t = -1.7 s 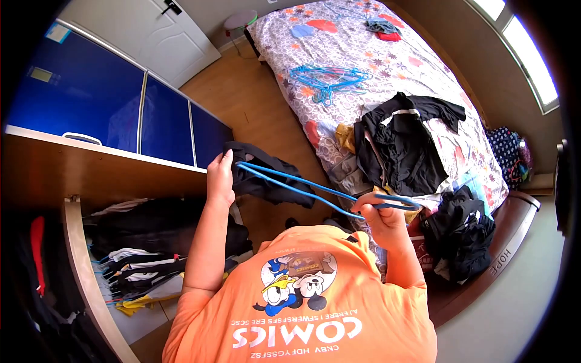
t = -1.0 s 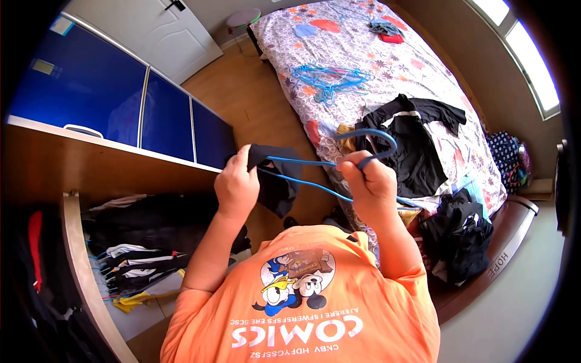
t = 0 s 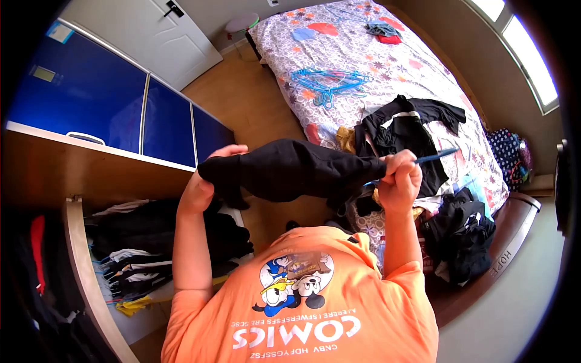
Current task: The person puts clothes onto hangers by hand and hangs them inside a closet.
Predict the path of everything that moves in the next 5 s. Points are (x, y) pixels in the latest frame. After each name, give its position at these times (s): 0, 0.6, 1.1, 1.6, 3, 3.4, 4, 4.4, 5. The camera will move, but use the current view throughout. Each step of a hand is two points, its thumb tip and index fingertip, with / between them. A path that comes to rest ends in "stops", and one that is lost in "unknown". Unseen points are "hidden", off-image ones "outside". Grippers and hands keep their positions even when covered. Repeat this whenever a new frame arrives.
black T-shirt: (290, 170) (279, 147) (250, 151) (238, 173) (270, 186) (261, 197) (258, 202) (277, 195) (263, 197)
blue hanger: (377, 171) (364, 151) (360, 136) (346, 129) (257, 151) (245, 164) (238, 179) (244, 190) (233, 190)
left hand: (208, 186)/(241, 149) (276, 231)/(213, 162) (131, 230)/(136, 201) (96, 260)/(90, 225) (227, 171)/(225, 164) (220, 187)/(217, 182) (215, 199)/(208, 191) (213, 211)/(208, 200) (205, 203)/(199, 193)
right hand: (411, 165)/(392, 173) (412, 132)/(394, 145) (393, 100)/(379, 113) (363, 93)/(355, 104) (298, 151)/(310, 132) (291, 165)/(292, 157) (297, 156)/(294, 161) (334, 115)/(329, 122) (301, 165)/(305, 150)

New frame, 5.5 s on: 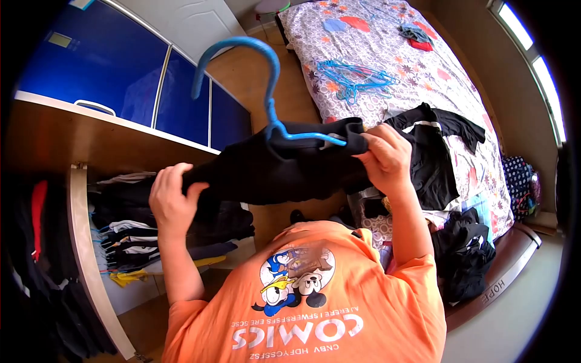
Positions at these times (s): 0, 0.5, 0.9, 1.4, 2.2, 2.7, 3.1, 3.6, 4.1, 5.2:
black T-shirt: (281, 172) (279, 170) (279, 183) (294, 194) (275, 184) (275, 173) (275, 188) (283, 187) (268, 191) (261, 201)
blue hanger: (283, 145) (315, 126) (260, 166) (271, 191) (203, 173) (188, 165) (235, 156) (279, 142) (296, 148) (351, 186)
left hand: (203, 177)/(187, 165) (173, 180)/(159, 178) (223, 182)/(216, 171) (206, 190)/(205, 179) (177, 191)/(167, 182) (167, 186)/(156, 181) (193, 183)/(183, 176) (209, 192)/(226, 199) (203, 203)/(194, 195) (193, 240)/(185, 246)
right hand: (351, 152)/(360, 138) (374, 143)/(385, 130) (348, 168)/(351, 152) (351, 187)/(352, 188) (367, 121)/(392, 107) (393, 122)/(404, 113) (343, 134)/(352, 118) (372, 130)/(381, 115) (378, 138)/(379, 124) (358, 148)/(365, 145)

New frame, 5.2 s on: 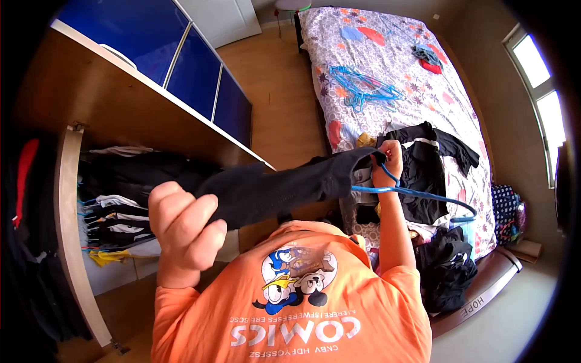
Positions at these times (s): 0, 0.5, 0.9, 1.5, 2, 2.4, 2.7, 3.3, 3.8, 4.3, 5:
black T-shirt: (286, 188) (288, 228) (299, 230) (326, 210) (331, 174) (312, 177) (312, 179) (289, 182) (296, 161) (296, 155) (300, 166)
blue hanger: (377, 184) (392, 225) (402, 240) (399, 241) (281, 205) (246, 192) (252, 167) (259, 159) (271, 115) (251, 135) (212, 142)
left hand: (222, 218)/(219, 223) (256, 299)/(232, 283) (236, 310)/(219, 290) (220, 274)/(214, 261) (225, 187)/(228, 179) (201, 189)/(202, 180) (210, 192)/(208, 173) (206, 184)/(202, 169) (175, 166)/(172, 158) (207, 160)/(199, 147) (183, 169)/(170, 160)
right hand: (372, 153)/(381, 150) (382, 158)/(393, 166) (392, 160)/(403, 171) (405, 157)/(417, 173) (395, 157)/(409, 161) (389, 173)/(385, 161) (381, 173)/(384, 150) (349, 159)/(361, 142) (376, 131)/(387, 118) (357, 138)/(366, 125) (390, 144)/(389, 127)

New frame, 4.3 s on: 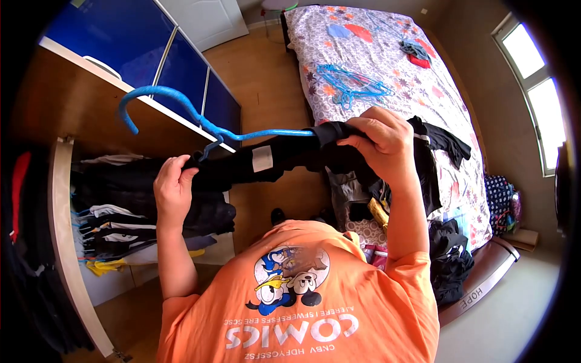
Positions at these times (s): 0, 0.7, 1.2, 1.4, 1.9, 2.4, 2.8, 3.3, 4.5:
black T-shirt: (281, 159) (287, 169) (292, 147) (292, 135) (291, 132) (288, 132) (285, 136) (288, 144) (308, 180)
blue hanger: (236, 141) (198, 149) (167, 133) (155, 126) (180, 77) (205, 68) (278, 66) (291, 72) (250, 156)
left hand: (195, 167)/(186, 155) (172, 177)/(158, 169) (152, 170)/(136, 163) (146, 171)/(132, 160) (153, 155)/(141, 147) (171, 146)/(161, 137) (209, 130)/(196, 122) (215, 133)/(199, 129) (296, 182)/(278, 161)
right hand: (343, 139)/(352, 125) (378, 142)/(376, 126) (391, 136)/(403, 138) (355, 128)/(374, 118) (351, 133)/(345, 127) (308, 154)/(305, 142) (237, 223)/(220, 208) (265, 229)/(264, 225) (348, 150)/(357, 137)

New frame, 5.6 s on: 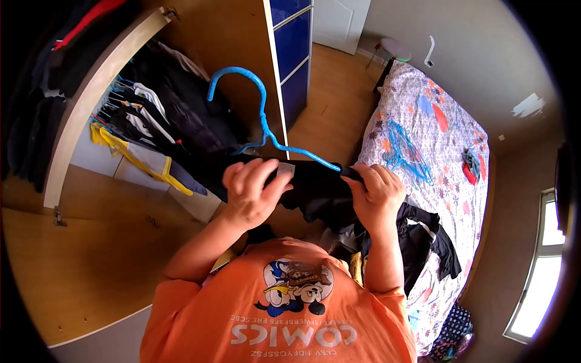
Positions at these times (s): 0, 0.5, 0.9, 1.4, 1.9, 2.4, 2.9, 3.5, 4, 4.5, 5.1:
black T-shirt: (309, 191) (224, 174) (174, 168) (136, 187) (121, 178) (111, 161) (116, 162) (131, 154) (153, 167) (153, 167) hidden
blue hanger: (272, 150) (223, 155) (166, 175) (124, 173) (103, 156) (100, 144) hidden hidden hidden hidden hidden
black pants with white stripe: (411, 250) (411, 250) (411, 250) (411, 250) (411, 250) (411, 250) (411, 250) (411, 250) (411, 250) (411, 250) (435, 250)
left hand: (287, 183)/(285, 173) (180, 149)/(173, 141) (136, 161)/(129, 154) (115, 178)/(112, 174) (101, 150)/(96, 146) (89, 133)/(89, 130) (89, 132)/(87, 131) (107, 130)/(98, 131) (172, 142)/(159, 139) (283, 212)/(291, 202) (320, 199)/(326, 193)
right hand: (348, 177)/(358, 171) (293, 176)/(301, 162) (236, 176)/(238, 164) (162, 180)/(161, 177) (124, 170)/(127, 176) (104, 152)/(108, 153) (109, 148)/(113, 145) (154, 153)/(154, 148) (266, 190)/(270, 191) (342, 247)/(342, 250) (371, 256)/(380, 259)

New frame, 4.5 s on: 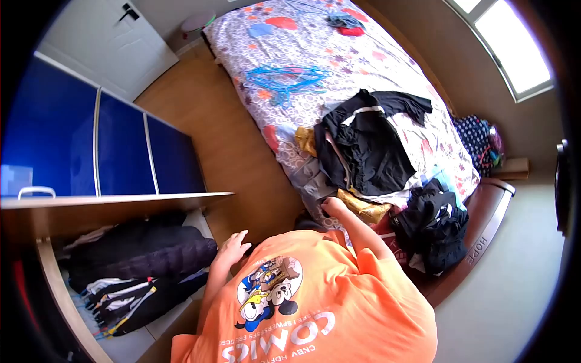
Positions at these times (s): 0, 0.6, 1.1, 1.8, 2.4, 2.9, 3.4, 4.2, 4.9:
black pants with white stripe: (377, 152) (381, 145) (374, 135) (366, 123) (369, 131) (389, 133) (421, 168) (404, 201) (416, 200)
blue hanger: hidden hidden hidden (288, 80) (289, 80) (310, 38) (373, 125) (397, 164) (288, 101)
left hand: (249, 246)/(246, 231) (259, 205)/(259, 194) (279, 123)/(279, 117) (289, 113)/(287, 104) (285, 103)/(283, 100) (279, 41)/(277, 41) (334, 109)/(334, 106) (397, 192)/(409, 176) (335, 200)/(327, 171)
right hand: (320, 206)/(323, 207) (349, 184)/(359, 176) (350, 172)/(357, 173) (333, 176)/(344, 174) (346, 190)/(350, 188) (400, 171)/(399, 168) (361, 202)/(360, 182) (402, 181)/(412, 173) (282, 230)/(300, 199)

